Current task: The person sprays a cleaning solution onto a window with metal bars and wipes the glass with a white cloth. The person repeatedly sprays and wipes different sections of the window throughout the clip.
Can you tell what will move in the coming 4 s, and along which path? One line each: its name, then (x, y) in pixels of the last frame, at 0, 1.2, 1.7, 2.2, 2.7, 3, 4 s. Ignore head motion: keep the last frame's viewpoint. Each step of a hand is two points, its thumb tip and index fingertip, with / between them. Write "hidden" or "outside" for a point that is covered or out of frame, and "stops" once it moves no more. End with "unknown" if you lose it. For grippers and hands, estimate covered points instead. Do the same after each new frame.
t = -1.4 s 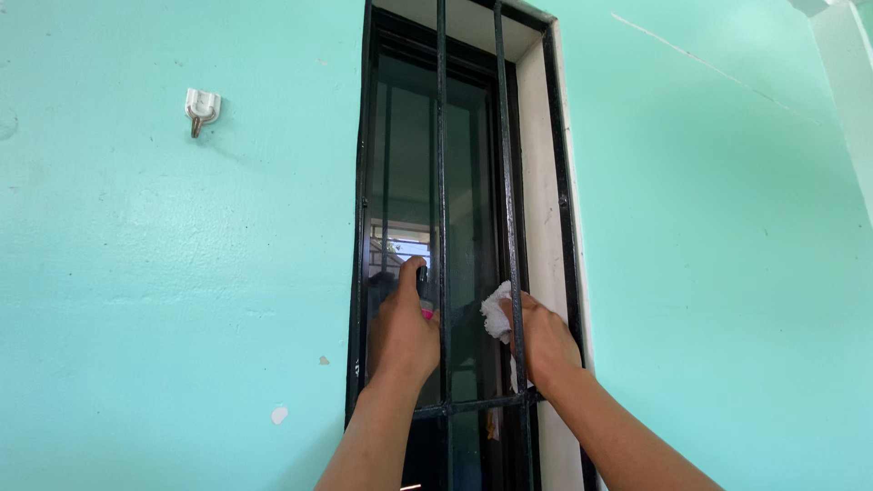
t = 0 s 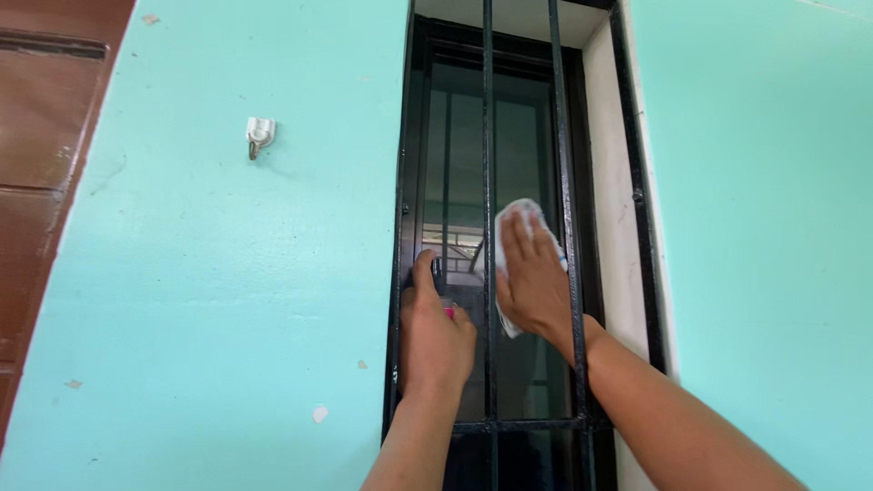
spray bottle with pink label: (445, 315) (459, 315) (479, 314) (483, 330) (485, 361) (467, 372) (446, 384)
white cloth with blue stripes: (527, 259) (506, 230) (453, 274) (474, 303) (560, 222) (610, 193) (425, 249)
left hand: (455, 314)/(426, 253) (471, 300)/(457, 228) (488, 296)/(473, 225) (491, 307)/(467, 234) (486, 359)/(474, 257) (473, 371)/(452, 273) (448, 387)/(431, 293)
right hand: (498, 266)/(511, 213) (487, 231)/(498, 177) (448, 279)/(436, 211) (472, 297)/(454, 265) (572, 210)/(566, 200) (608, 198)/(628, 165) (410, 252)/(412, 201)

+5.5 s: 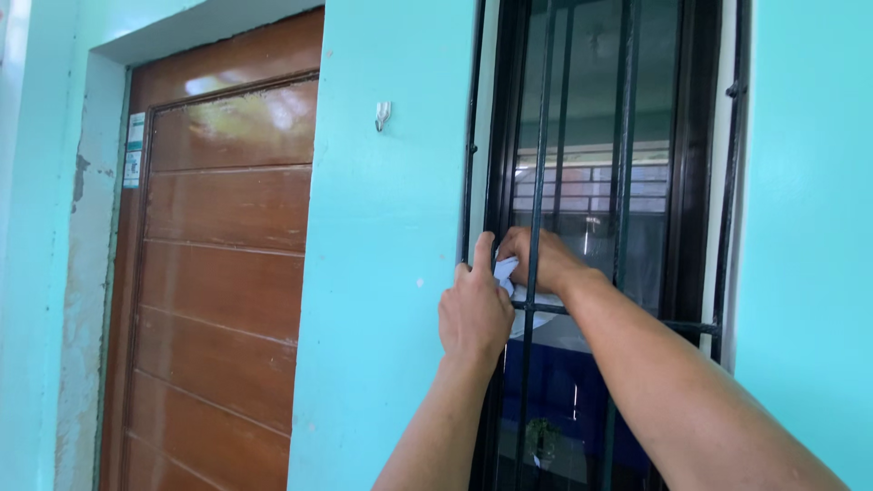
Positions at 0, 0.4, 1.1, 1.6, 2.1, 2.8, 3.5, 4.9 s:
white cloth with blue stripes: (521, 292) (510, 208) (577, 297) (667, 138) (609, 181) (560, 247) (533, 154) (546, 185)
right hand: (513, 273)/(503, 263) (521, 197)/(503, 181) (568, 274)/(546, 269) (689, 129)/(678, 93) (613, 161)/(624, 157) (542, 254)/(528, 238) (535, 144)/(535, 115) (550, 200)/(537, 154)

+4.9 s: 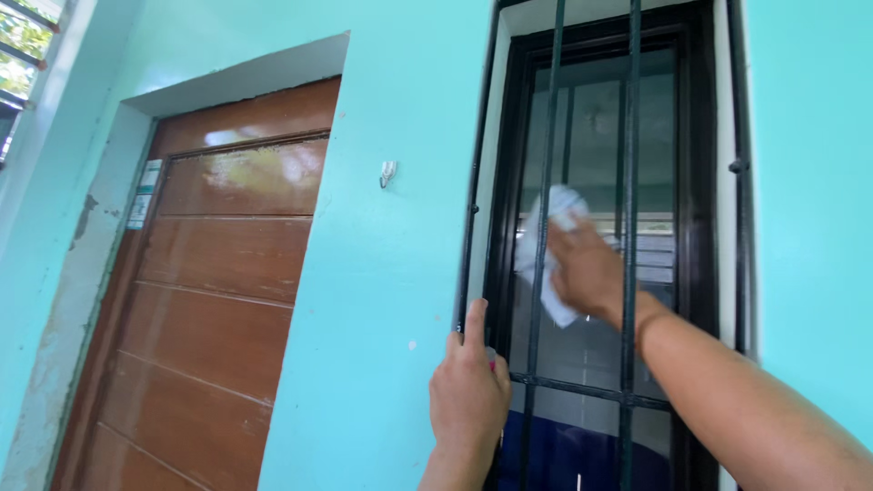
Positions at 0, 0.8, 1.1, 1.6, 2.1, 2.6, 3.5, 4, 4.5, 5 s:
spray bottle with pink label: (490, 366) (494, 368) (495, 365) (488, 372) (483, 371) (479, 370) (545, 300) (570, 264) (569, 243) (540, 287)
white cloth with blue stripes: (552, 254) (566, 303) (616, 265) (634, 322) (630, 368) (635, 347) (642, 356) (648, 352) (654, 349) (656, 352)
left hand: (491, 360)/(476, 298) (494, 365)/(477, 299) (496, 367)/(478, 300) (488, 371)/(479, 303) (483, 377)/(483, 310) (488, 362)/(474, 296) (561, 302)/(522, 224) (582, 259)/(563, 180) (584, 235)/(566, 152) (556, 283)/(542, 211)
right hand: (556, 269)/(544, 223) (575, 314)/(544, 276) (623, 287)/(591, 239) (662, 347)/(638, 301) (633, 359)/(648, 336) (659, 322)/(667, 314) (642, 362)/(669, 344) (652, 359)/(675, 336) (653, 357)/(679, 339) (660, 360)/(672, 341)

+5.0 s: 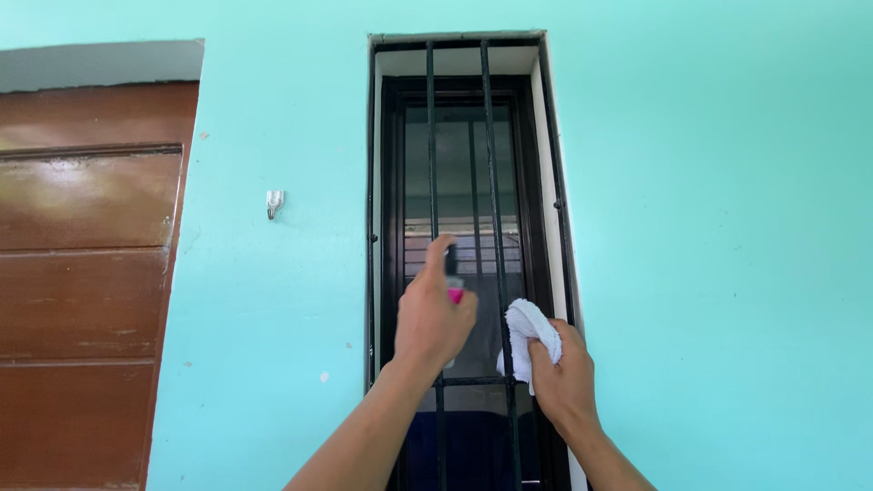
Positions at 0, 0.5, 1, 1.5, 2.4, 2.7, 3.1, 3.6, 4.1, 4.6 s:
spray bottle with pink label: (453, 300) (409, 330) (412, 336) (415, 334) (402, 329) (396, 309) (416, 375) (411, 379) (395, 379) (396, 386)
white cloth with blue stripes: (527, 338) (488, 291) (489, 242) (492, 314) (516, 308) (513, 312) (514, 313) (514, 317) (431, 337) (438, 241)
left hand: (466, 295)/(449, 237) (421, 322)/(395, 265) (419, 336)/(395, 280) (422, 334)/(400, 275) (409, 331)/(387, 276) (407, 302)/(390, 242) (424, 370)/(411, 306) (420, 377)/(405, 313) (405, 373)/(381, 309) (405, 383)/(386, 319)
right hand: (531, 343)/(535, 328) (485, 314)/(511, 273) (490, 227)/(484, 226) (492, 298)/(490, 297) (520, 294)/(532, 273) (518, 299)/(529, 282) (520, 298)/(532, 283) (517, 302)/(529, 288) (431, 349)/(456, 317) (435, 222)/(428, 223)

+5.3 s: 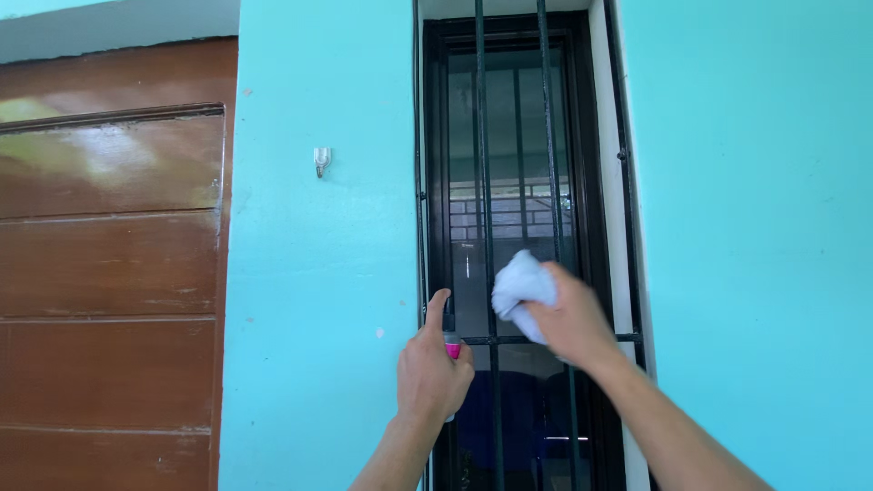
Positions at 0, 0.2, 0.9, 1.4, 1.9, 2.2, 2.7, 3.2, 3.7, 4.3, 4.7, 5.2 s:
spray bottle with pink label: (450, 357) (450, 352) (452, 315) (448, 323) (586, 448) outside outside outside outside outside outside outside
white cloth with blue stripes: (522, 292) (588, 268) (543, 256) (577, 286) (683, 432) outside outside outside outside outside outside outside
left hand: (461, 349)/(439, 287) (460, 348)/(436, 286) (464, 300)/(434, 250) (462, 303)/(421, 252) (638, 420)/(595, 386) outside/(664, 471) outside outside outside outside outside outside
right hand: (525, 301)/(526, 276) (593, 249)/(599, 233) (545, 232)/(558, 222) (598, 251)/(604, 262) (665, 345)/(658, 358) (802, 485)/(785, 481) outside outside outside outside outside outside

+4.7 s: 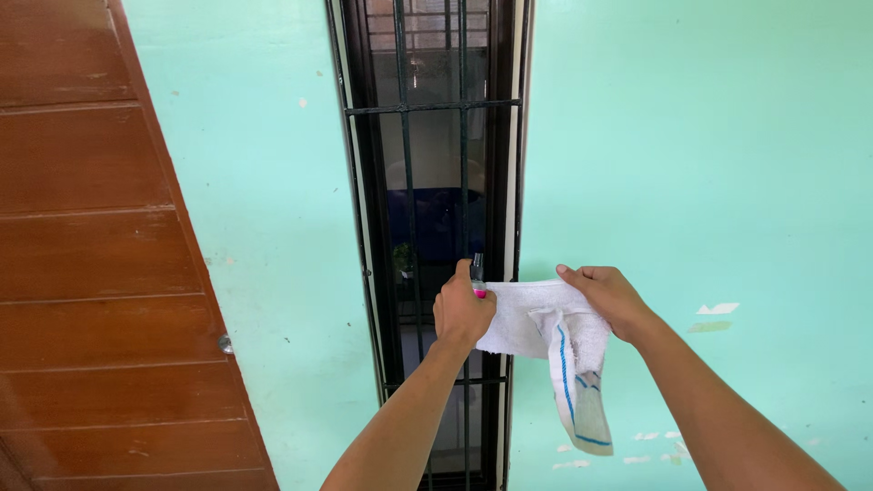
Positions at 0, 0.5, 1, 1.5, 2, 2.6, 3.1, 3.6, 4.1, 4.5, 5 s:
spray bottle with pink label: (479, 296) (510, 307) (509, 309) (493, 311) (508, 302) (503, 347) (499, 330) (466, 302) (476, 300) (487, 309) (498, 314)
white cloth with blue stripes: (552, 336) (548, 375) (568, 378) (561, 359) (552, 357) (562, 332) (566, 336) (573, 334) (556, 349) (528, 343) (547, 343)
left hand: (487, 294)/(472, 268) (534, 308)/(515, 279) (520, 308)/(511, 286) (506, 300)/(492, 272) (533, 286)/(519, 270) (534, 341)/(525, 318) (528, 315)/(511, 291) (488, 276)/(474, 270) (497, 278)/(481, 266) (522, 297)/(505, 275) (536, 301)/(527, 287)
right hand: (563, 269)/(569, 295) (534, 308)/(531, 304) (553, 299)/(551, 311) (560, 285)/(558, 291) (541, 290)/(542, 301) (568, 245)/(564, 253) (575, 251)/(575, 256) (616, 253)/(614, 244) (555, 302)/(552, 283) (529, 285)/(533, 295) (541, 281)/(542, 292)

